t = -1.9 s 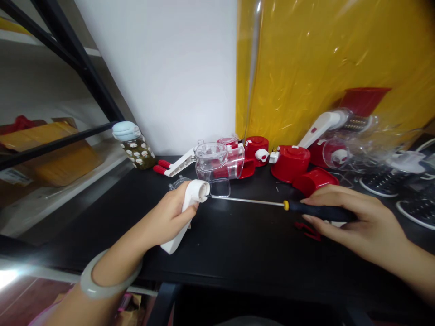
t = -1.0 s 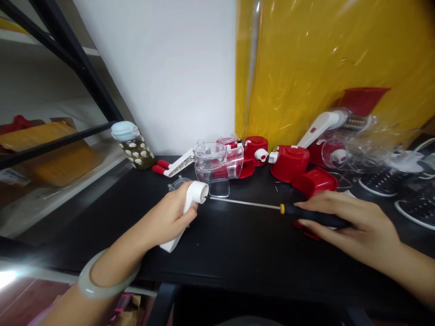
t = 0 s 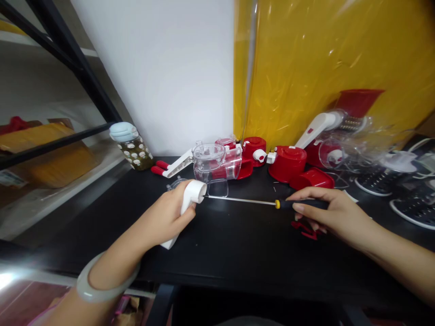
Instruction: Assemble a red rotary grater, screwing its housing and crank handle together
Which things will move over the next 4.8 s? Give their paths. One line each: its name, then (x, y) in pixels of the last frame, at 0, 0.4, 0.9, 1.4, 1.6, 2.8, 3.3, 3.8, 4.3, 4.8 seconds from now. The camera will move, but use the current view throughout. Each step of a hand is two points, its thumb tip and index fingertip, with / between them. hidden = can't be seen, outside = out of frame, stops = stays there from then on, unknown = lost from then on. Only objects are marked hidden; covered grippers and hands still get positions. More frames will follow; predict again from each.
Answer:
white crank handle with red knob: (183, 213) (150, 207) (144, 231) (165, 232) (165, 233) (166, 232) (160, 241) (156, 253) (117, 226) (130, 227)
black and yellow screwdriver: (279, 204) (284, 197) (254, 206) (250, 200) stops
left hand: (193, 204)/(199, 189) (172, 204)/(171, 185) (166, 229)/(171, 216) (195, 236)/(190, 226) (196, 238)/(191, 226) (193, 225)/(189, 227) (193, 217)/(188, 220) (189, 231)/(185, 229) (147, 194)/(147, 201) (161, 203)/(158, 206)
right hand: (293, 205)/(288, 202) (302, 204)/(296, 192) (266, 212)/(258, 201) (261, 205)/(256, 199) (260, 204)/(254, 197) (251, 215)/(240, 206) (206, 230)/(199, 226) unknown

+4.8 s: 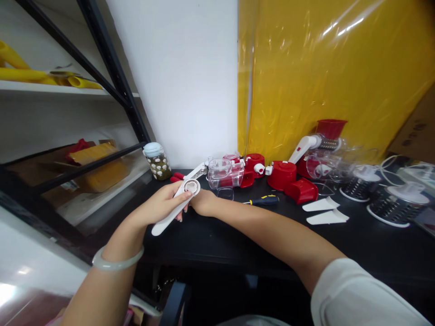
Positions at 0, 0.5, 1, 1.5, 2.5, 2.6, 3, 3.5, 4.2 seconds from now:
white crank handle with red knob: (175, 209) (179, 213) (219, 206) (212, 213) stops
left hand: (194, 195)/(190, 199) (199, 198)/(196, 199) (240, 195)/(236, 196) (233, 204)/(236, 205) (231, 204)/(236, 207) (231, 203)/(236, 206) (230, 203)/(230, 210) (229, 201)/(234, 204) (229, 202)/(235, 205)
right hand: (184, 209)/(183, 202) (206, 204)/(204, 205) (244, 168)/(243, 173) (237, 192)/(240, 196) (235, 200)/(233, 200) (236, 200)/(231, 197) (237, 205)/(229, 199) (239, 202)/(228, 194) (238, 200)/(232, 200)

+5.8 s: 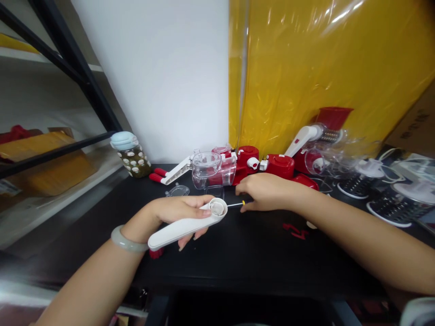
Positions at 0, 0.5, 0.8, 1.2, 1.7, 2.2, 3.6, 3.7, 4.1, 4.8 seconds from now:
white crank handle with red knob: (186, 226) (188, 228) (191, 224) (194, 224) stops
black and yellow screwdriver: (244, 204) (260, 191) (282, 179) (284, 182) (281, 185) (281, 185) (283, 186) (283, 186) (281, 193) (280, 192)
left hand: (214, 214)/(221, 210) (213, 225)/(225, 209) (213, 215)/(222, 205) (215, 215)/(221, 205) stops
right hand: (244, 209)/(240, 199) (267, 193)/(268, 191) (290, 185)/(288, 177) (294, 184)/(289, 179) (291, 186)/(288, 182) (292, 187)/(288, 181) (302, 183)/(292, 185) (302, 184)/(293, 186) (299, 194)/(291, 198) (313, 195)/(306, 186)

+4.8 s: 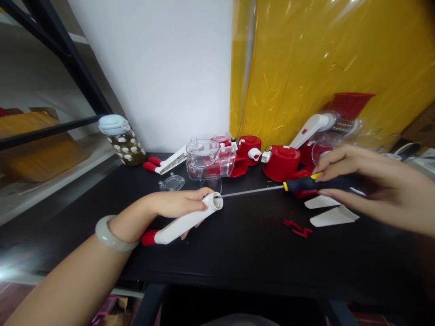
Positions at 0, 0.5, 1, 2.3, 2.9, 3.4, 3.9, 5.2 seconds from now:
black and yellow screwdriver: (287, 187) (286, 183) (286, 184) (286, 185) (286, 186) (287, 185) (289, 189) (287, 175)
right hand: (324, 191)/(318, 181) (331, 182)/(330, 163) (339, 176)/(349, 156) (335, 182)/(338, 157) (350, 176)/(335, 162) (335, 183)/(329, 170) (343, 193)/(333, 171) (317, 146)/(320, 157)

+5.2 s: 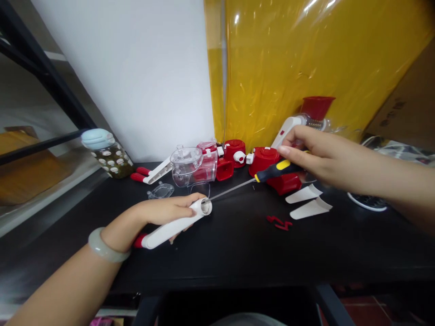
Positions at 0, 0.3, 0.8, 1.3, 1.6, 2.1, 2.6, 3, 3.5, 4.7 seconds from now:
black and yellow screwdriver: (258, 177) (254, 182) (247, 190) (249, 185) (248, 186) (245, 187) (249, 183) (246, 189) (245, 186) (246, 182)

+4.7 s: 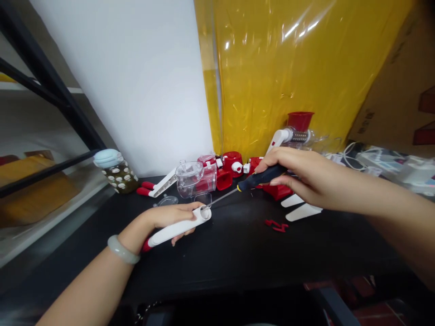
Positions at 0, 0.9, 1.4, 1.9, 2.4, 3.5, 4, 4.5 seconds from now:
black and yellow screwdriver: (241, 187) (242, 191) (240, 191) (243, 196) (243, 191) (255, 207) stops
right hand: (271, 180)/(259, 174) (273, 193)/(259, 183) (260, 191)/(255, 171) (271, 202)/(265, 189) (255, 180)/(268, 179) (281, 204)/(281, 200) (281, 203)/(278, 199) (282, 206)/(277, 198)

